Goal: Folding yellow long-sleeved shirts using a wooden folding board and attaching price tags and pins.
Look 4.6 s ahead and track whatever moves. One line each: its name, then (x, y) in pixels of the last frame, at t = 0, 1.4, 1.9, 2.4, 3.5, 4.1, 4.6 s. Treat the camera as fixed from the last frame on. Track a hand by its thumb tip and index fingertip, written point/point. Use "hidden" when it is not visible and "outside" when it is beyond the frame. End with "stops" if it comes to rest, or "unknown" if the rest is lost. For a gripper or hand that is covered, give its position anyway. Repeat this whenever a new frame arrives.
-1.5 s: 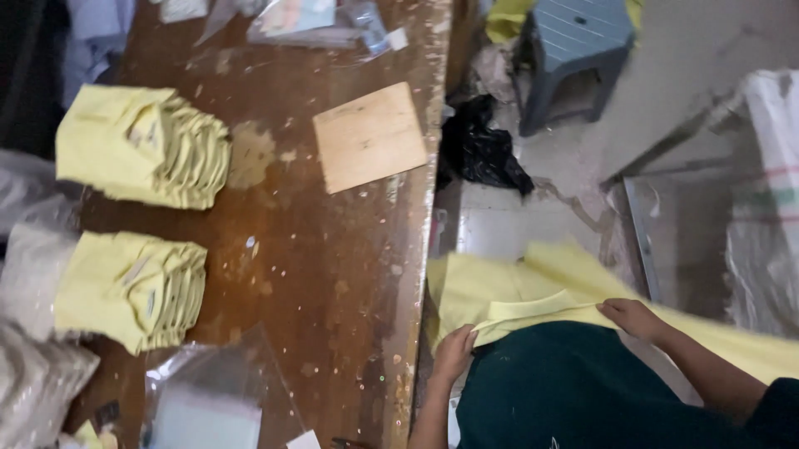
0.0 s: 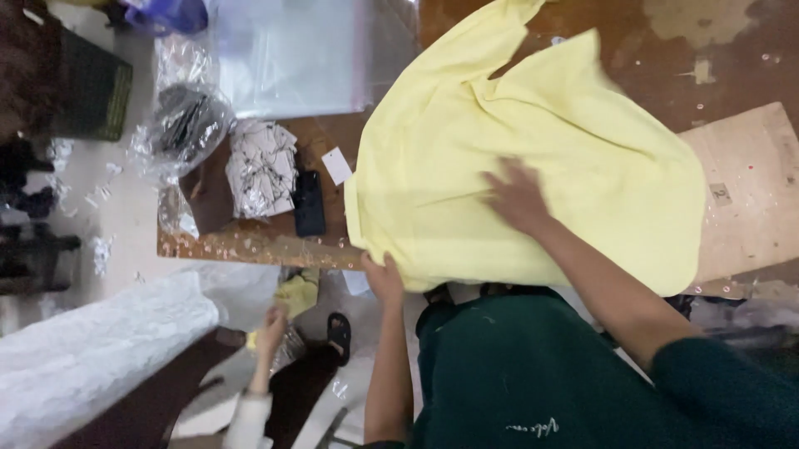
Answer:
yellow long-sleeved shirt: (524, 175) (561, 184) (545, 183) stops
wooden folding board: (739, 193) (739, 193) (694, 148) (649, 103) (429, 189) stops
left hand: (387, 256)/(368, 253) (449, 202)/(438, 182) (447, 206)/(433, 185) (412, 207)/(400, 188) (369, 219)/(357, 206) (316, 202)/(291, 191) (313, 201)/(297, 193)
right hand: (486, 200)/(484, 174) (745, 185)/(768, 185) unknown

